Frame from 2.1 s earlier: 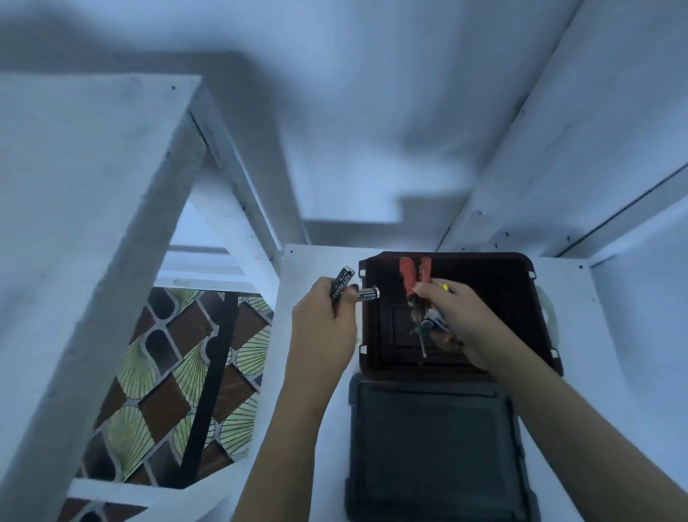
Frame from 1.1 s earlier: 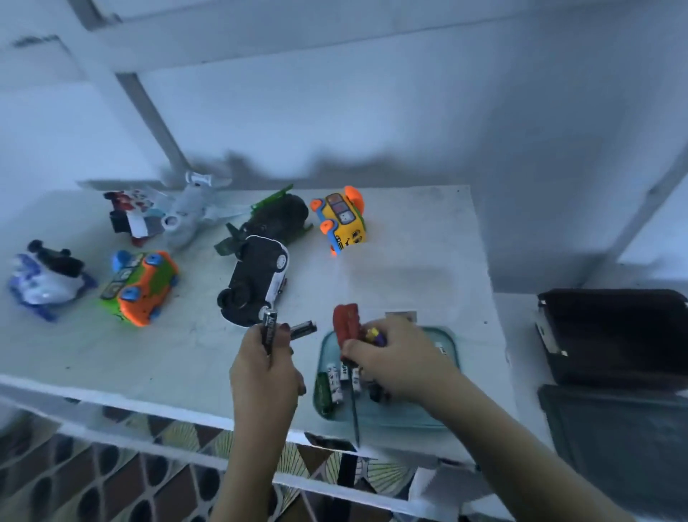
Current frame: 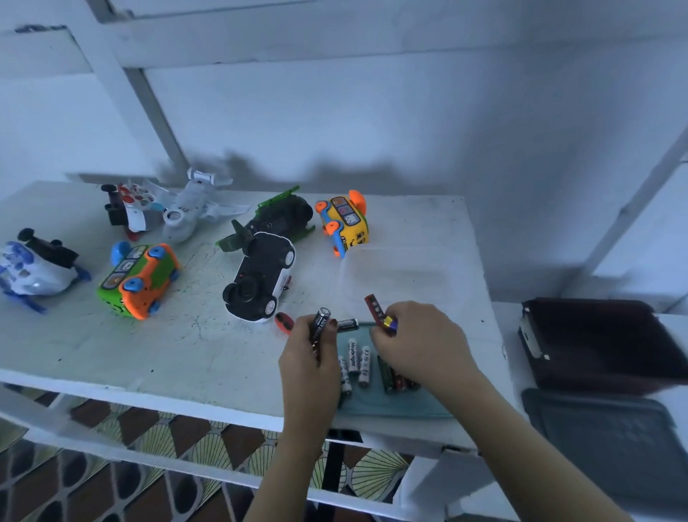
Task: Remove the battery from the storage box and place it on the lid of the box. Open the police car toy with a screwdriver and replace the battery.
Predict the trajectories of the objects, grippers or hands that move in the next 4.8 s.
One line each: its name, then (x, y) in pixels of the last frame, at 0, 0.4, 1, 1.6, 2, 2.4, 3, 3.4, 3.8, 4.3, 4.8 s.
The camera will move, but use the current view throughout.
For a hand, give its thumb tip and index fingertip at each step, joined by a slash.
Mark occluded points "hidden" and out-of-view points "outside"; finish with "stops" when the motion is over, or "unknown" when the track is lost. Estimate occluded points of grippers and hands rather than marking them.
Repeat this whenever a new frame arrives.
pair of black batteries: (329, 325) (362, 334) (369, 347) hidden hidden hidden hidden hidden hidden hidden hidden
bunch of assorted batteries: (382, 316) (397, 340) (399, 351) (402, 361) hidden hidden hidden hidden hidden hidden hidden
left hand: (330, 321)/(335, 333) (371, 332)/(363, 330) (373, 348)/(374, 337) (349, 342)/(361, 310) (334, 332)/(340, 304) (338, 346)/(356, 307) (333, 336)/(337, 312) (324, 341)/(331, 320) (326, 339)/(335, 321) (286, 330)/(302, 313) (207, 314)/(216, 294)
right hand: (376, 320)/(386, 331) (389, 343)/(401, 343) (393, 352)/(392, 342) (399, 367)/(385, 342) (381, 375)/(375, 321) (376, 371)/(373, 322) (382, 388)/(397, 319) (404, 373)/(409, 317) (401, 374)/(390, 316) (387, 338)/(371, 325) (286, 317)/(295, 306)

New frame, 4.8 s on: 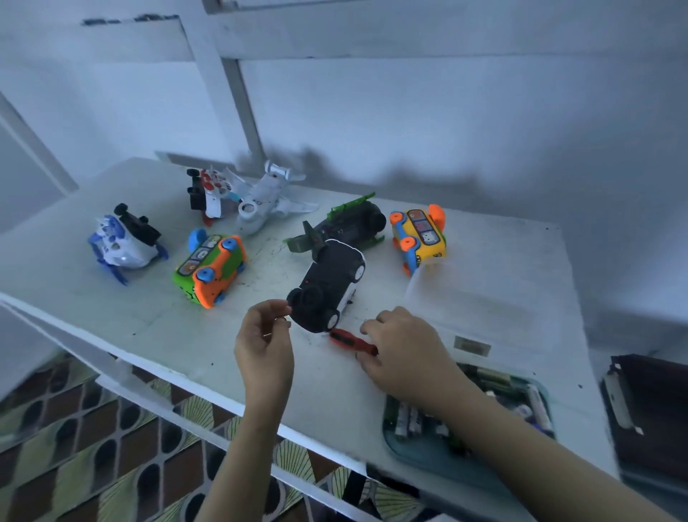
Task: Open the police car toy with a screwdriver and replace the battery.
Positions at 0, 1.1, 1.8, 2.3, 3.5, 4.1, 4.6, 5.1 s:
red-handled screwdriver: (359, 344) (340, 264) (308, 261) (292, 271) (295, 243) (296, 244) (293, 248) (289, 257)
black and white police car toy: (327, 285) (327, 302) (338, 307) stops
left hand: (275, 322)/(287, 304) (328, 329)/(306, 259) (334, 345)/(325, 261) (336, 343)/(323, 260) stops
right hand: (355, 340)/(363, 328) (380, 273)/(382, 233) (345, 274)/(348, 251) (332, 285)/(328, 265) (337, 235)/(334, 210) (345, 231)/(335, 208) (335, 234)/(335, 205) (328, 244)/(341, 217)

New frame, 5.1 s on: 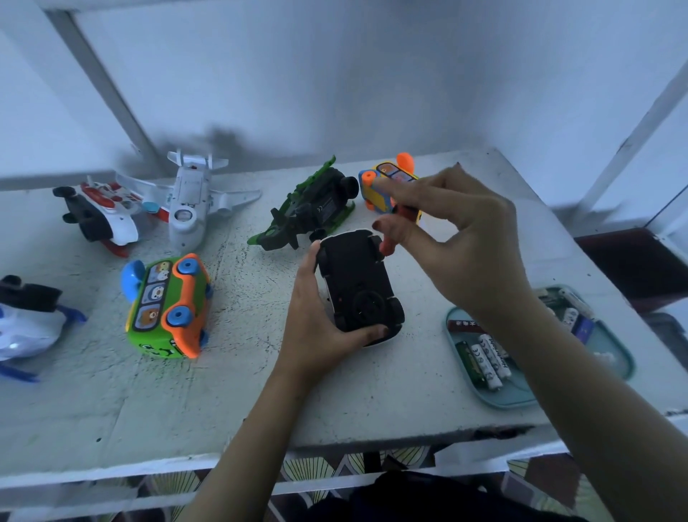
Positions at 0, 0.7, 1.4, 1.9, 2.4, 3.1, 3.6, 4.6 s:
red-handled screwdriver: (392, 235) (391, 234) (398, 240) (413, 243) (410, 241) (403, 246) (416, 251) (406, 252)
right hand: (378, 212)/(381, 175) (391, 214)/(388, 187) (406, 229)/(389, 196) (430, 235)/(414, 194) (425, 228)/(422, 180) (397, 220)/(405, 187) (426, 230)/(430, 196) (403, 236)/(401, 199)

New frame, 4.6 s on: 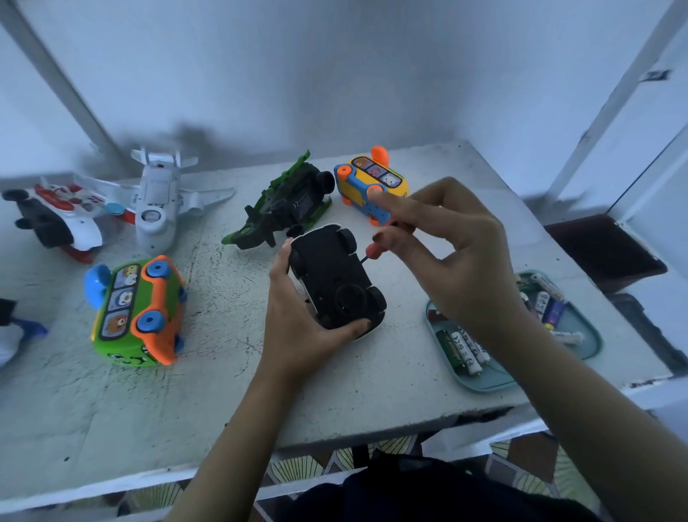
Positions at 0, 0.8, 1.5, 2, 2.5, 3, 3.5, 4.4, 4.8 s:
red-handled screwdriver: (383, 243) (370, 229) (368, 227) (366, 225) (362, 223) (365, 224) (363, 221) (392, 236) (389, 239)
black and white police car toy: (337, 280) (336, 281) (335, 280) (336, 280) (336, 280) (336, 280) (336, 280) (335, 305) (336, 309)
left hand: (368, 320)/(295, 243) (367, 322)/(294, 245) (367, 322)/(293, 245) (368, 323)/(293, 247) (369, 321)/(295, 243) (365, 325)/(297, 246) (365, 325)/(298, 245) (326, 303)/(276, 248) (344, 346)/(315, 252)
right hand: (380, 227)/(375, 189) (362, 215)/(368, 159) (370, 212)/(365, 187) (357, 200)/(357, 174) (347, 197)/(340, 172) (346, 205)/(342, 173) (342, 195)/(334, 164) (404, 210)/(398, 180) (404, 206)/(402, 197)

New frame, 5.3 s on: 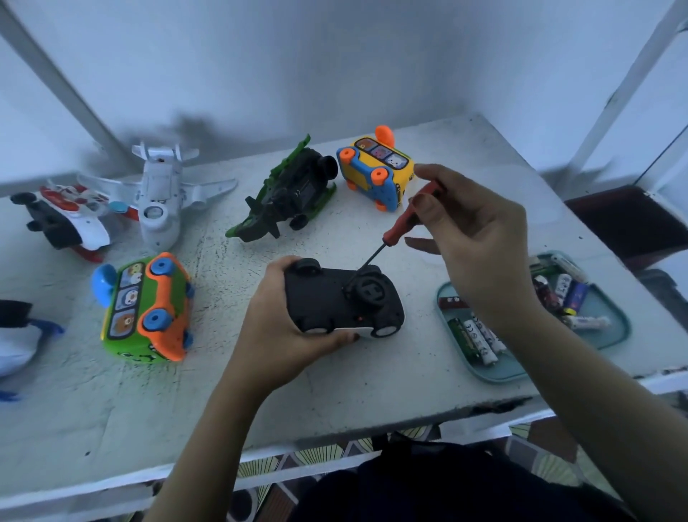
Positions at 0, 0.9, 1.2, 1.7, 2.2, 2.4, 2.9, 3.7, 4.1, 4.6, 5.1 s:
red-handled screwdriver: (400, 226) (386, 221) (387, 221) (391, 226) (389, 225) (393, 220) (389, 219) (392, 218) (386, 221) stops
right hand: (419, 198)/(411, 175) (404, 185)/(385, 181) (392, 180)/(386, 171) (402, 181)/(390, 168) (402, 179)/(389, 163) (415, 180)/(393, 159) (407, 182)/(385, 166) (408, 177)/(391, 154) (403, 180)/(386, 159) (394, 177)/(380, 164) (393, 175)/(385, 161)

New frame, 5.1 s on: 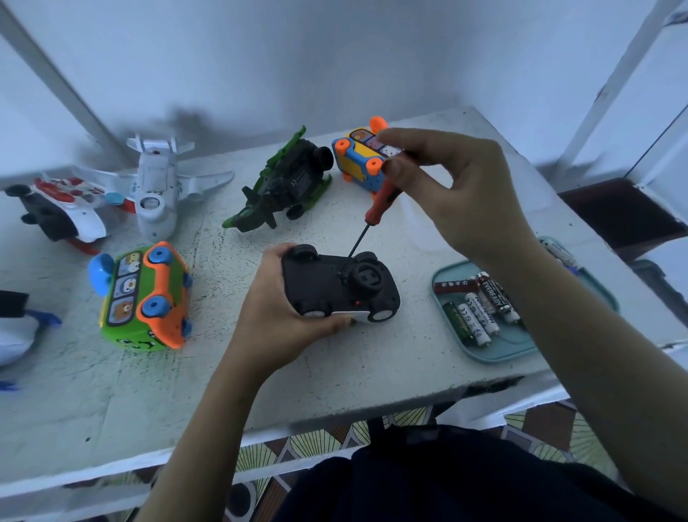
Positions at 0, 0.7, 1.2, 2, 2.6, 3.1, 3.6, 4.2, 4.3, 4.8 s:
red-handled screwdriver: (381, 205) (405, 209) (417, 196) (385, 241) (393, 268) (390, 281) (380, 289) (384, 272) (390, 266) (405, 261)
black and white police car toy: (341, 284) (342, 284) (333, 286) (315, 276) (307, 248) (318, 245) (327, 243) (312, 240) (305, 242) (288, 245)
black battery cover: (321, 281) (322, 280) (317, 275) (311, 259) (319, 229) (337, 234) (345, 233) (344, 220) (345, 220) (361, 221)
left hand: (350, 321)/(308, 250) (359, 325)/(312, 248) (338, 323)/(323, 215) (384, 319)/(270, 266) (324, 293)/(270, 232) (319, 287)/(285, 220) (330, 285)/(298, 217) (307, 279)/(285, 205) (298, 279)/(279, 205) (283, 285)/(262, 215)
right hand: (388, 158)/(379, 145) (413, 195)/(411, 180) (437, 199)/(416, 206) (394, 240)/(371, 260) (379, 270)/(391, 286) (377, 283)/(389, 292) (363, 288)/(378, 299) (372, 270)/(382, 291) (380, 263)/(389, 286) (396, 255)/(403, 279)

